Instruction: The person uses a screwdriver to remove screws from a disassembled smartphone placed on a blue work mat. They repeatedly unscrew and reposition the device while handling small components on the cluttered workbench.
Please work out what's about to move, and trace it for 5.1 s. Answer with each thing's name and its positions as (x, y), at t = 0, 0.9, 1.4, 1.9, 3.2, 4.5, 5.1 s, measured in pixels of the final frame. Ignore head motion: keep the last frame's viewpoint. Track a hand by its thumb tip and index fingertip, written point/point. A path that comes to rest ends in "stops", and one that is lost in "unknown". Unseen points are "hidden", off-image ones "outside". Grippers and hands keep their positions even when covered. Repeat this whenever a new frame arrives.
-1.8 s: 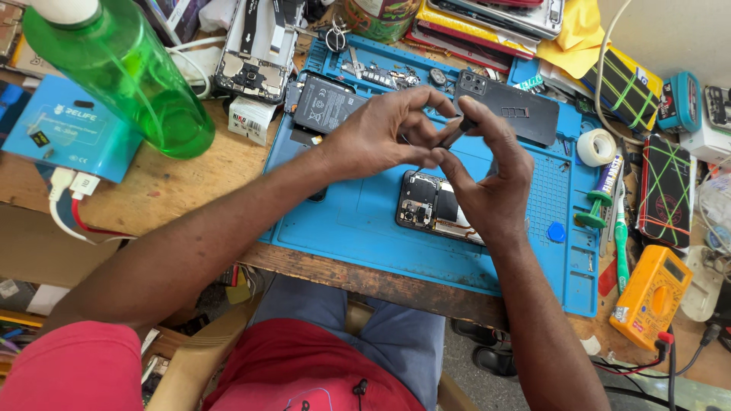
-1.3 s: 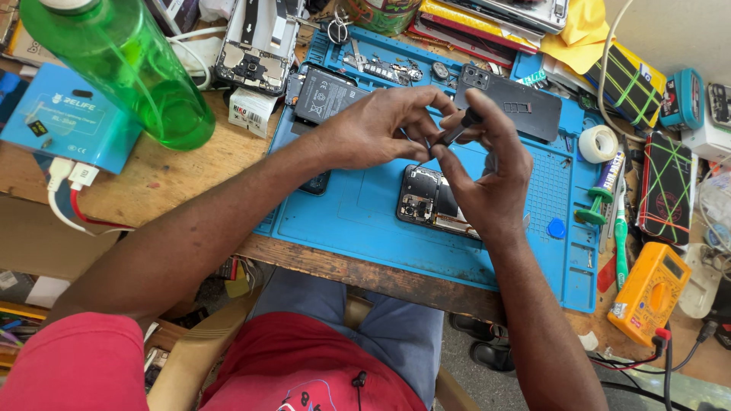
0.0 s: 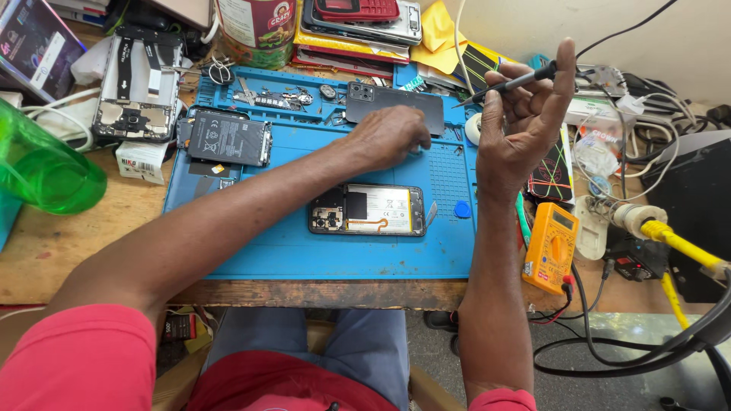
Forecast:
black and silver precision screwdriver: (511, 83) (336, 148) (325, 150) (330, 146) (328, 147) (523, 90) (351, 151)
left hand: (414, 145)/(423, 148) (325, 166)/(330, 142) (327, 177)/(331, 142) (333, 175)/(335, 121) (325, 173)/(335, 127) (391, 157)/(394, 158) (327, 161)/(340, 138)
right hand: (492, 94)/(568, 59) (324, 162)/(336, 114) (316, 171)/(318, 116) (324, 161)/(328, 112) (323, 163)/(329, 112) (498, 97)/(591, 62) (344, 158)/(359, 111)

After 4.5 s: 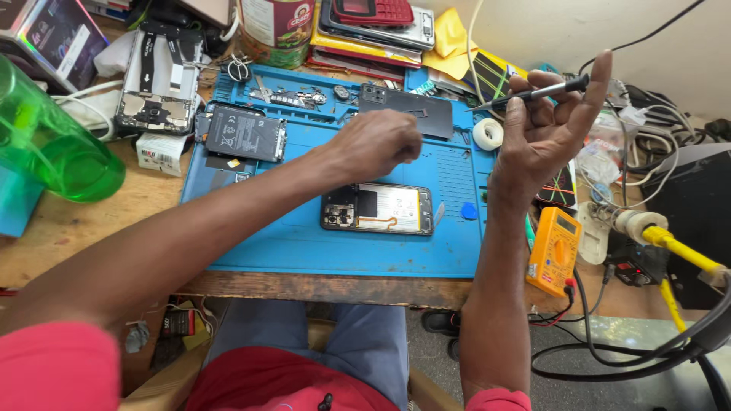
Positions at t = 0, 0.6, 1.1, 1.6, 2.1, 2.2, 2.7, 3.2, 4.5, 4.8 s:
black and silver precision screwdriver: (537, 94) (371, 145) (358, 140) (351, 147) (358, 145) (355, 145) (352, 143) (356, 142) (350, 149) (349, 152)
left hand: (405, 156)/(408, 157) (344, 156)/(358, 135) (352, 169)/(352, 141) (346, 164)/(360, 133) (354, 168)/(362, 116) (352, 164)/(363, 114) (351, 163)/(363, 117) (356, 173)/(359, 134) (333, 331)/(353, 324) (332, 163)/(343, 121)
right hand: (512, 100)/(602, 69) (363, 152)/(382, 107) (349, 150)/(361, 101) (342, 168)/(349, 114) (356, 147)/(362, 101) (344, 161)/(352, 113) (350, 154)/(354, 111) (353, 155)/(355, 108) (349, 160)/(346, 113) (349, 163)/(344, 116)

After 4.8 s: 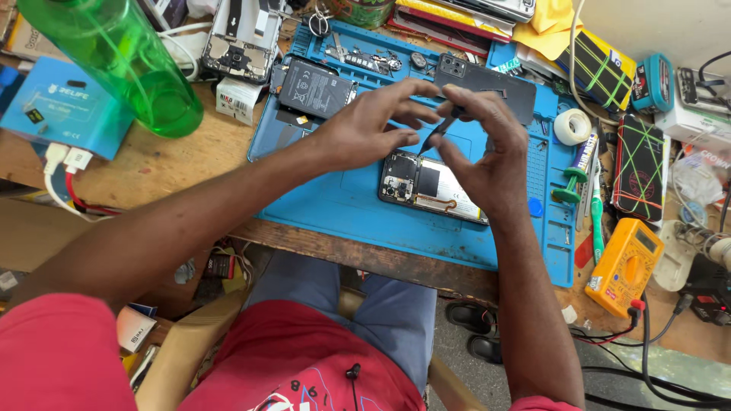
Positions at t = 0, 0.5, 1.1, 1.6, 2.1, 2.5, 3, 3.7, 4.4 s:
black and silver precision screwdriver: (440, 129) (452, 125) (655, 91) (553, 102) (444, 140) (443, 143) (440, 149) (440, 147) (448, 142)
left hand: (415, 137)/(438, 94) (411, 150)/(421, 138) (486, 154)/(484, 151) (459, 121)/(477, 111) (430, 168)/(443, 142) (427, 169)/(439, 146) (431, 166)/(440, 146) (436, 173)/(451, 119) (431, 178)/(451, 126)
right hand: (434, 141)/(448, 89) (441, 142)/(471, 71) (618, 94)/outside (529, 110)/(608, 68) (430, 145)/(461, 105) (428, 148)/(456, 110) (422, 159)/(445, 114) (433, 155)/(453, 106) (441, 148)/(468, 101)

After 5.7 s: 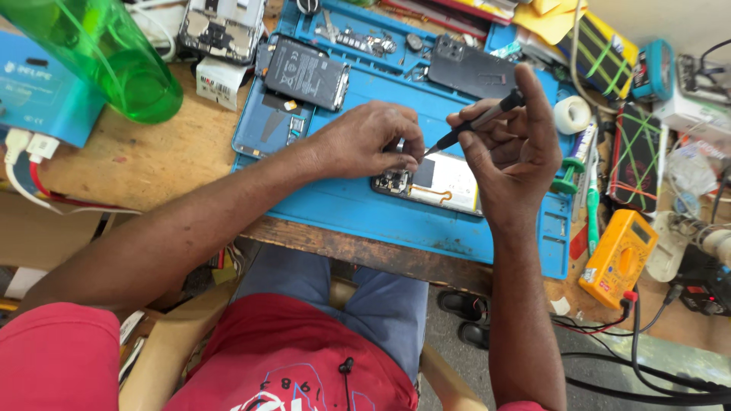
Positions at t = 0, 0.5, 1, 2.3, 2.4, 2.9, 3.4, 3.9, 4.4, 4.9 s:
black and silver precision screwdriver: (474, 123) (635, 115) (630, 114) (418, 152) (417, 151) (409, 154) (415, 139) (412, 145) stops
left hand: (414, 172)/(412, 161) (486, 127)/(487, 131) (484, 144)/(468, 126) (372, 192)/(384, 121) (372, 192)/(384, 123) (373, 186)/(394, 121) (406, 174)/(445, 102) (402, 176)/(427, 111) (411, 163)/(430, 112) (392, 169)/(421, 118)
right hand: (461, 134)/(518, 78) (621, 117)/outside (614, 114)/(718, 101) (411, 156)/(449, 116) (409, 155)/(448, 115) (396, 159)/(419, 119) (408, 150)/(425, 97) (410, 158)/(424, 109) (397, 159)/(423, 111) (406, 160)/(433, 103)

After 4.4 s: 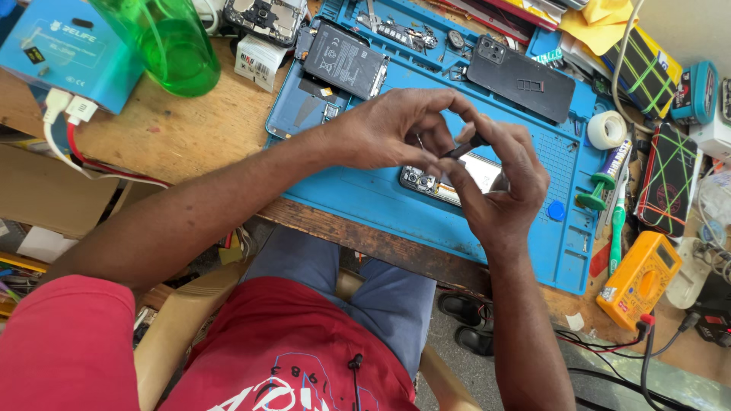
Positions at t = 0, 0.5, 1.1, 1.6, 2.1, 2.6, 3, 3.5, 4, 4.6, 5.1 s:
black and silver precision screwdriver: (457, 152) (458, 155) (533, 142) (677, 159) (492, 151) (447, 149) (441, 147) (435, 146) (432, 144) (435, 141) (432, 149)
left hand: (451, 170)/(476, 120) (430, 174)/(466, 125) (456, 173)/(452, 164) (528, 141)/(545, 147) (408, 185)/(441, 119) (392, 185)/(420, 126) (392, 185)/(419, 127) (428, 171)/(446, 117) (422, 178)/(447, 114) (417, 167)/(438, 109) (407, 158)/(429, 120)
right hand: (438, 165)/(477, 120) (446, 166)/(487, 111) (511, 151)/(610, 107) (653, 162)/outside (480, 155)/(544, 116) (435, 153)/(480, 114) (421, 154)/(467, 112) (413, 169)/(444, 113) (417, 154)/(444, 106) (413, 167)/(452, 107) (428, 160)/(456, 107)

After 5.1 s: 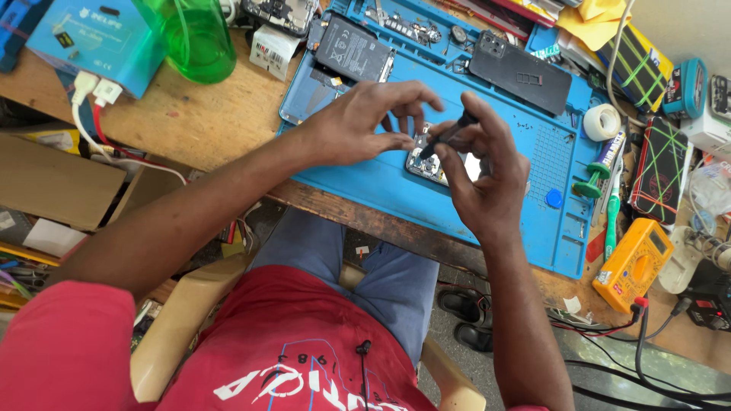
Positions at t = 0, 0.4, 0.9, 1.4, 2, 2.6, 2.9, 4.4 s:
black and silver precision screwdriver: (443, 137) (517, 161) (523, 190) (519, 190) (516, 190) (506, 162) (495, 148) (472, 147)
left hand: (416, 146)/(440, 108) (412, 171)/(417, 166) (413, 163)/(416, 164) (415, 161)/(416, 163) (415, 156)/(414, 159) (407, 160)/(414, 155) (413, 163)/(408, 166) (424, 145)/(431, 134)
right hand: (438, 148)/(468, 94) (508, 161)/(587, 141) (515, 191)/(586, 182) (510, 193)/(578, 183) (507, 191)/(574, 179) (488, 169)/(554, 146) (480, 153)/(546, 130) (462, 154)/(520, 128)

